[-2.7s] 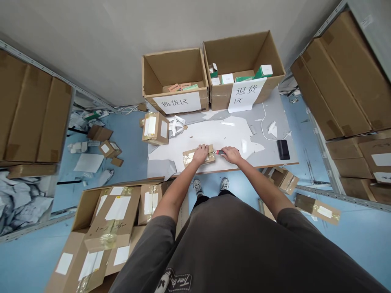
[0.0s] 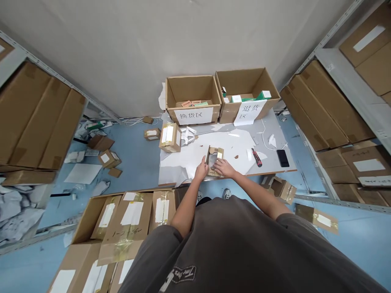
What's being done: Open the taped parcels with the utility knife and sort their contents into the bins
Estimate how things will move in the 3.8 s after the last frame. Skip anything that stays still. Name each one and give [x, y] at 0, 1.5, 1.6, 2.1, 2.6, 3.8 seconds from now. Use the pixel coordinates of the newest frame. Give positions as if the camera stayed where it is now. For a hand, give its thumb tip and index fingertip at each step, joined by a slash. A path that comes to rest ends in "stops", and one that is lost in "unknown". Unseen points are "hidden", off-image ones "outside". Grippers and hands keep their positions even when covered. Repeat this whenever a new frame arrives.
small taped cardboard parcel: [214, 162] [213, 162] [214, 162] [213, 165] [216, 164] [194, 164]
left hand: [206, 165]/[205, 156] [212, 169]/[204, 159] [212, 172]/[205, 159] [215, 183]/[206, 161] [216, 183]/[208, 162] [188, 175]/[186, 163]
right hand: [215, 169]/[212, 167] [222, 167]/[223, 160] [222, 167]/[224, 158] [220, 160]/[222, 154] unknown

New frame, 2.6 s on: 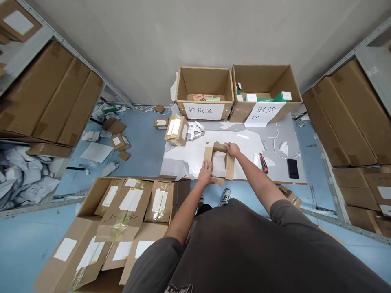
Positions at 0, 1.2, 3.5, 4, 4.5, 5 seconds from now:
small taped cardboard parcel: [219, 164] [197, 160] [191, 161] [190, 161] [182, 161] [190, 163]
white foam wrapping sheet: [219, 164] [219, 164] hidden [189, 163] [186, 159] [201, 152]
pink printed product box: hidden hidden hidden hidden [189, 154] [206, 152]
left hand: [215, 183]/[211, 160] [188, 171]/[188, 159] [183, 175]/[184, 166] [183, 175]/[183, 166] [178, 172]/[177, 165] [193, 149]/[193, 152]

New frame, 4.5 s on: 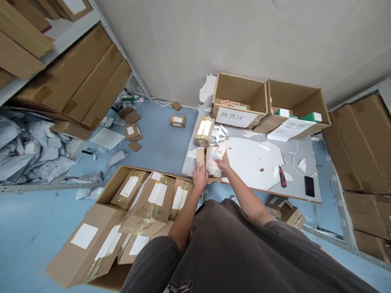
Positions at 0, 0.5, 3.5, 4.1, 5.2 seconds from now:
small taped cardboard parcel: [208, 162] [220, 164] stops
white foam wrapping sheet: [214, 160] [237, 157] [254, 160] [250, 161] [250, 161]
pink printed product box: [218, 156] [242, 157] [248, 161] [245, 164] [264, 155]
left hand: [206, 172]/[204, 165] [230, 152]/[227, 155] [264, 163]/[265, 159] [246, 171]/[240, 161] [263, 150]/[255, 150]
right hand: [214, 158]/[216, 155] [239, 155]/[241, 152] [260, 167]/[264, 156] [267, 171]/[274, 162] [267, 155]/[264, 154]

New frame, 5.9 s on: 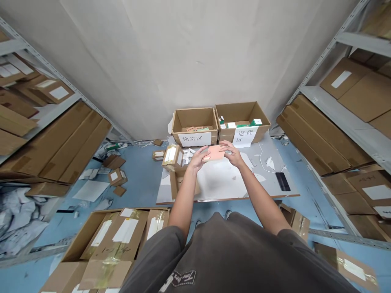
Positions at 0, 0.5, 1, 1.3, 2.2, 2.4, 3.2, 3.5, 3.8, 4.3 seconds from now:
pink printed product box: [214, 152] [215, 153] [216, 149] [216, 147] [200, 125] [197, 121] [199, 128] stops
left hand: [211, 150]/[209, 146] [214, 153]/[210, 149] [211, 147]/[213, 151] [213, 149]/[213, 148] [197, 131]/[192, 117] [195, 124]/[190, 112] [192, 123]/[187, 113] [205, 150]/[201, 139] [214, 172]/[211, 163] [218, 178]/[218, 174]
right hand: [220, 152]/[220, 152] [222, 153]/[222, 149] [224, 149]/[223, 149] [224, 150]/[226, 141] [201, 126]/[201, 115] [198, 119]/[198, 110] [205, 120]/[208, 111] [219, 147]/[222, 137] [232, 167]/[234, 160] [235, 175]/[235, 172]

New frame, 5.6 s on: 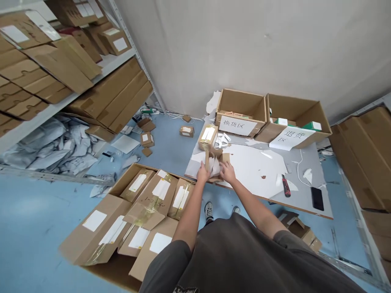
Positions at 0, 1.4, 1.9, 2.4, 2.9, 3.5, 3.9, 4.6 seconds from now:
small taped cardboard parcel: [216, 164] [372, 267] [312, 257] stops
white foam wrapping sheet: [214, 166] outside [388, 291] hidden hidden hidden hidden hidden
cardboard parcel with handwriting and labels: [153, 198] [153, 198] [153, 198] [153, 198] [153, 198] [157, 203] [144, 191] [245, 157]
left hand: [210, 172]/[202, 161] [382, 264]/outside [378, 247]/[388, 232] [257, 185]/[251, 170] [144, 252]/[123, 246] [152, 214]/[136, 209] [149, 215]/[131, 211] [241, 176]/[238, 169]
right hand: [221, 171]/[220, 162] outside outside [291, 180]/[297, 166] [172, 211]/[162, 197] [152, 208]/[148, 193] [149, 208]/[148, 192] [256, 174]/[258, 167]

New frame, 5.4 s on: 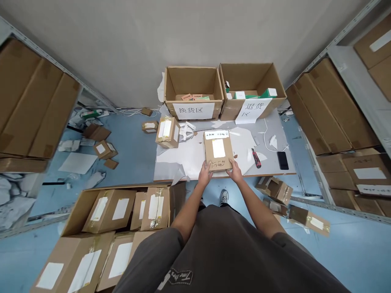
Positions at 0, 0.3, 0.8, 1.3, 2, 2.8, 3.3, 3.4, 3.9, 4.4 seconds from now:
cardboard parcel with handwriting and labels: [218, 151] [218, 150] [219, 154] [219, 152] [219, 150] [214, 140] [214, 141] [215, 141] [216, 148] [214, 141]
left hand: [212, 171]/[211, 161] [211, 172]/[211, 161] [210, 156]/[206, 146] [214, 150]/[207, 140] [215, 165]/[211, 150] [214, 153]/[210, 140] [211, 163]/[206, 149] [211, 162]/[207, 149] [209, 147]/[204, 140] [210, 145]/[202, 133]
right hand: [227, 170]/[229, 158] [227, 170]/[228, 158] [229, 153]/[231, 143] [226, 146]/[230, 137] [226, 162]/[228, 147] [220, 147]/[220, 136] unknown

